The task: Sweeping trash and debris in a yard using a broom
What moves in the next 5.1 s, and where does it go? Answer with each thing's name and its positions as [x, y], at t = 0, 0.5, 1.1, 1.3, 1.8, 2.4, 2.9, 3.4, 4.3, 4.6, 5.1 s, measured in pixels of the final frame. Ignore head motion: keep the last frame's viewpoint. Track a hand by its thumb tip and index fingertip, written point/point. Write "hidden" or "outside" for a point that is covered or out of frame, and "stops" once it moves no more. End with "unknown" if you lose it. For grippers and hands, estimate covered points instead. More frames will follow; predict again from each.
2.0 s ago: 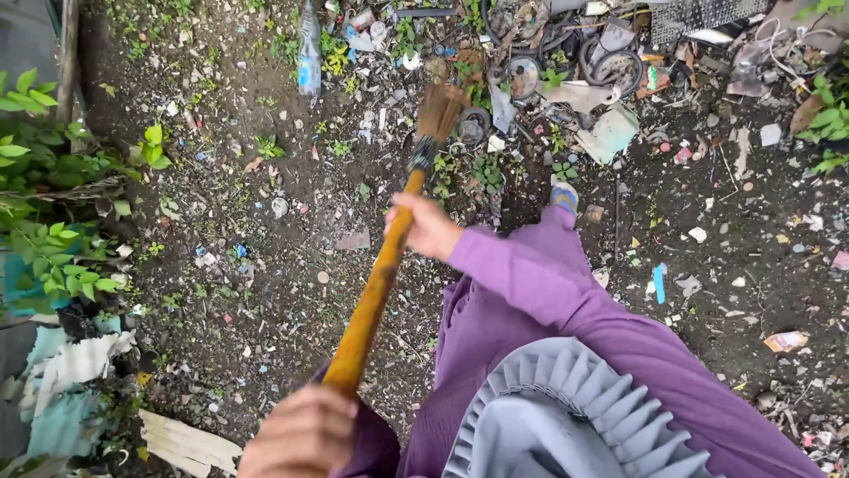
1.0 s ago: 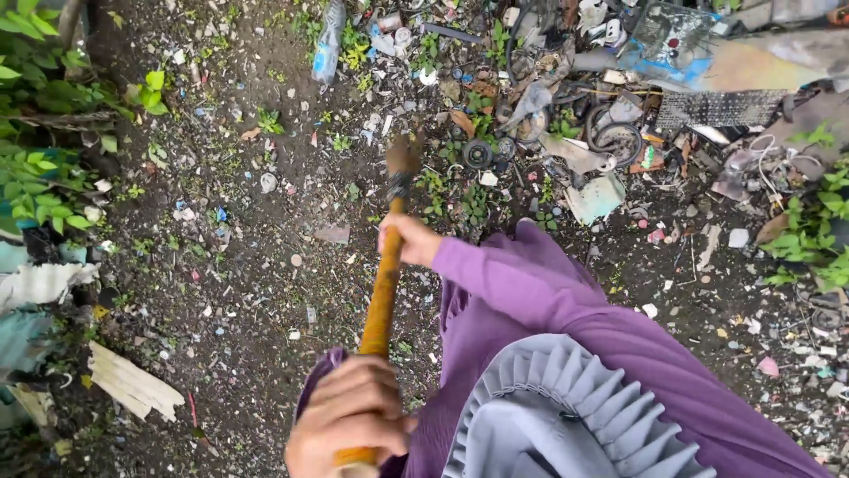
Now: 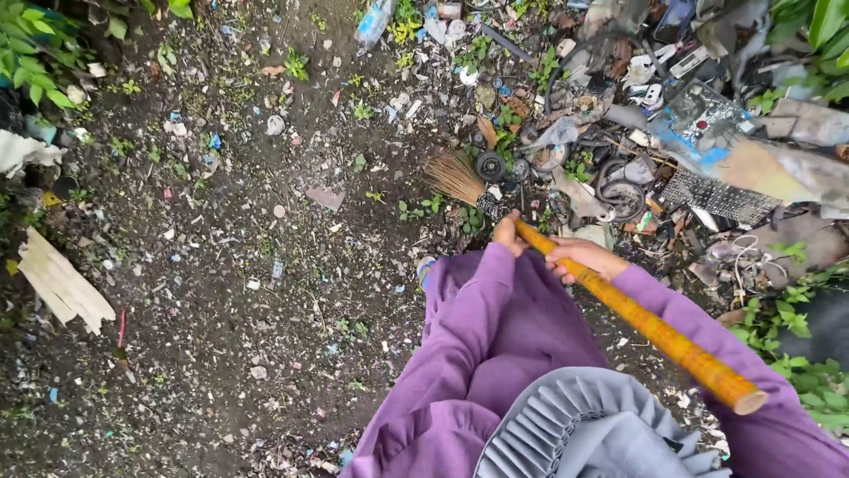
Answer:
straw broom with yellow handle: [564, 262] [502, 223] [572, 209] [550, 255] [595, 188] [469, 131] [393, 105] [437, 81] [462, 33] [477, 52] [426, 11]
clear plastic bottle with blue label: [375, 19] [375, 19] [375, 19] [375, 19] [375, 19] [375, 19] [375, 19] outside outside outside outside
left hand: [515, 201]/[515, 215] [463, 183]/[454, 184] [566, 192]/[562, 189] [522, 219]/[527, 217] [581, 168]/[577, 163] [483, 124]/[479, 132] [409, 120]/[398, 121] [447, 89]/[450, 104] [477, 40]/[462, 42] [487, 44]/[473, 55] [429, 5]/[427, 17]
right hand: [542, 258]/[536, 243] [543, 255]/[534, 239] [619, 307]/[608, 282] [572, 278]/[560, 270] [616, 272]/[610, 247] [483, 161]/[483, 158] [415, 168]/[425, 162] [437, 120]/[439, 122] [466, 43]/[467, 48] [465, 82]/[466, 90] [424, 17]/[424, 22]

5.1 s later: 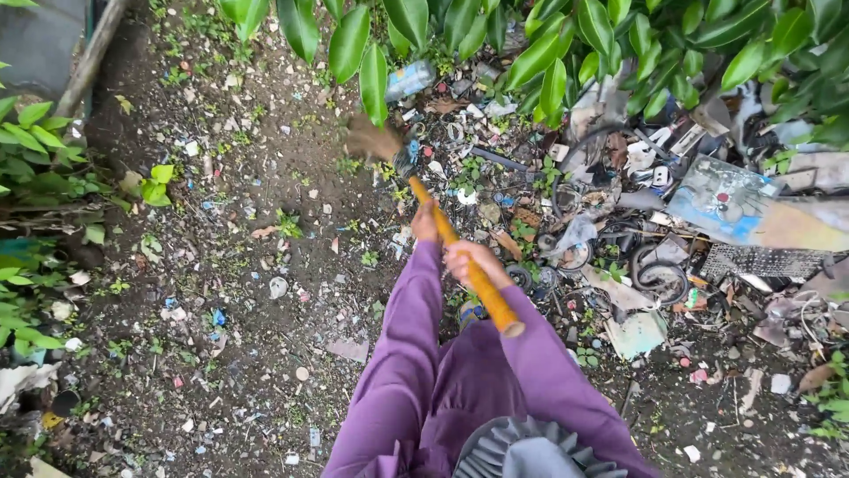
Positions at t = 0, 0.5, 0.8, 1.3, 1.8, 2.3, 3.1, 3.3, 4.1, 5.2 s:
straw broom with yellow handle: [439, 220] [543, 280] [492, 280] [596, 311] [541, 255] [498, 296] [535, 349] [523, 349] [536, 388] outside
left hand: [435, 204]/[431, 206] [544, 259]/[526, 248] [488, 259]/[480, 260] [596, 282]/[575, 273] [546, 237]/[536, 232] [489, 277]/[478, 268] [528, 310]/[508, 301] [512, 312]/[498, 308] [525, 353]/[504, 347] [719, 438]/[686, 400]
right hand: [448, 247]/[448, 249] [561, 341]/[549, 337] [512, 315]/[520, 326] [605, 373]/[604, 373] [555, 301]/[552, 298] [527, 365]/[514, 351] [563, 416]/[552, 405] [551, 394]/[547, 393] [574, 445]/[568, 443] outside

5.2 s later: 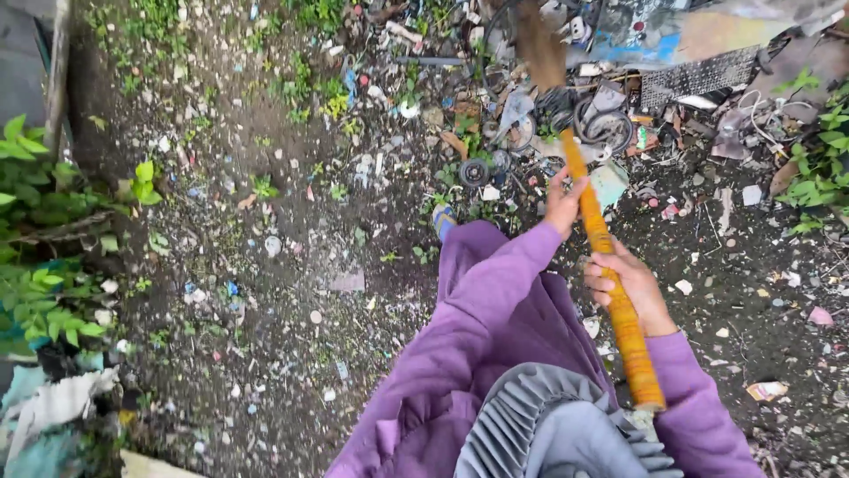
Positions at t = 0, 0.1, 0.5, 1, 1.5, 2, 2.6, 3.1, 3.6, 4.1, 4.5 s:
straw broom with yellow handle: [590, 206] [617, 197] [581, 284] [652, 217] [601, 273] [634, 280] [624, 266] [653, 262] [648, 311] [690, 250] [681, 313]
small black toy wheel: [474, 173] [474, 173] [474, 173] [474, 173] [474, 173] [474, 173] [474, 173] [474, 173] [474, 173] [547, 106] [559, 43]
dry brown leaf: [454, 143] [454, 143] [454, 143] [454, 143] [454, 143] [454, 143] [454, 143] [550, 150] [658, 193] stops
left hand: [589, 177]/[570, 169] [615, 170]/[593, 156] [560, 248]/[543, 246] [642, 179]/[611, 164] [579, 242]/[570, 241] [609, 244]/[583, 230] [606, 233]/[575, 227] [645, 225]/[630, 215] [623, 275]/[596, 257] [682, 216]/[667, 198] [646, 271]/[626, 255]
right hand: [598, 258]/[595, 237] [618, 267]/[616, 236] [613, 316]/[595, 302] [678, 291]/[666, 253] [635, 298]/[620, 290] [680, 326]/[653, 300] [655, 312]/[646, 286] [675, 303]/[671, 281] [700, 369]/[677, 327] [708, 317]/[715, 270] [731, 351]/[700, 319]

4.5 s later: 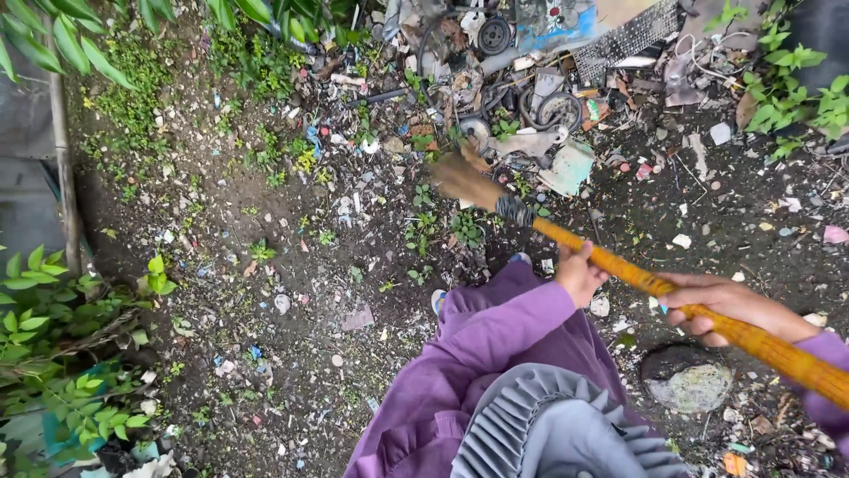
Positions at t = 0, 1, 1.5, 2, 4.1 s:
straw broom with yellow handle: [626, 271] [583, 248] [504, 208] [336, 155] [314, 170]
left hand: [590, 238]/[571, 226] [572, 207]/[561, 204] [454, 273]/[474, 296] [215, 183]/[196, 145] [140, 193]/[111, 171]
right hand: [668, 298]/[641, 273] [598, 270]/[594, 259] [497, 227]/[484, 227] [328, 152]/[333, 154] [290, 154]/[300, 155]

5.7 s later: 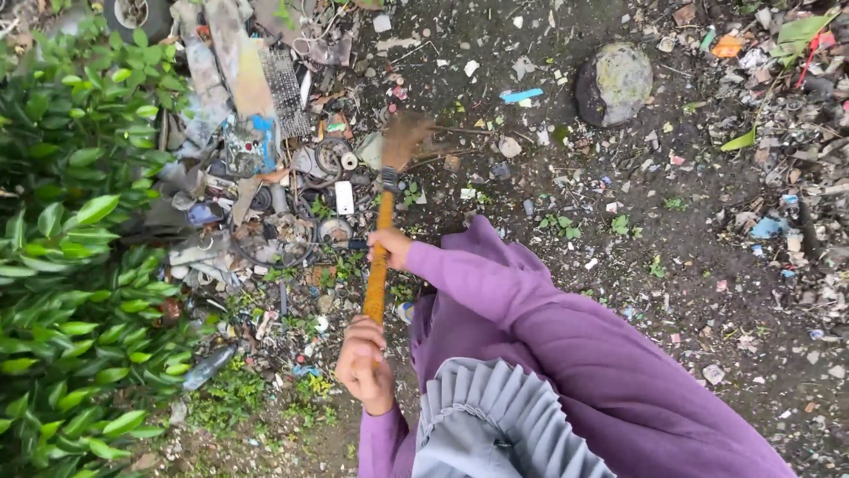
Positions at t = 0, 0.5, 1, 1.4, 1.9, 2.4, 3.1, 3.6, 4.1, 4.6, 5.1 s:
straw broom with yellow handle: [381, 248] [429, 233] [253, 162] [295, 93] [173, 78] [224, 5] [198, 0] [202, 22] [210, 65] [223, 122] [258, 120]
left hand: [366, 348]/[382, 359] [333, 301]/[348, 319] [210, 234]/[238, 256] [141, 125]/[164, 153] [81, 129]/[129, 150] [155, 34]/[181, 42] [127, 3]/[169, 21] [56, 66]/[115, 100] [142, 112]/[180, 129] [170, 196]/[194, 200] [117, 212]/[152, 240]
right hand: [370, 247]/[373, 238] [408, 234]/[415, 235] [262, 169]/[271, 167] [299, 97]/[315, 102] [190, 85]/[217, 94] [254, 46]/[264, 47] [219, 48]/[235, 56] [224, 68]/[245, 84] [239, 104]/[248, 100] [253, 163]/[259, 160] [281, 146]/[290, 146]

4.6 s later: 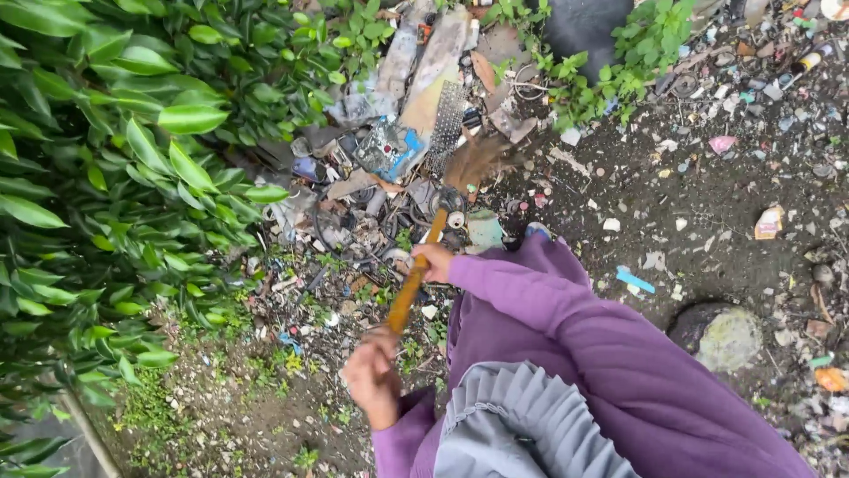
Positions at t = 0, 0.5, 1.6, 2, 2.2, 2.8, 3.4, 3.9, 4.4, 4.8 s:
straw broom with yellow handle: [428, 246] [469, 297] [613, 248] [657, 186] [789, 231] [803, 253] [825, 149] outside outside outside
left hand: [373, 353]/[390, 370] [341, 382]/[347, 409] [565, 292]/[548, 317] [599, 277]/[588, 298] [757, 216]/[725, 241] [811, 254]/[772, 279] [779, 128]/[738, 150] outside outside outside
right hand: [412, 257]/[417, 252] [452, 279]/[458, 280] [571, 226]/[574, 228] [603, 171]/[587, 166] [717, 207]/[710, 214] [725, 232]/[712, 239] [763, 136]/[737, 143] [702, 24]/[682, 35] outside [795, 86]/[782, 92]

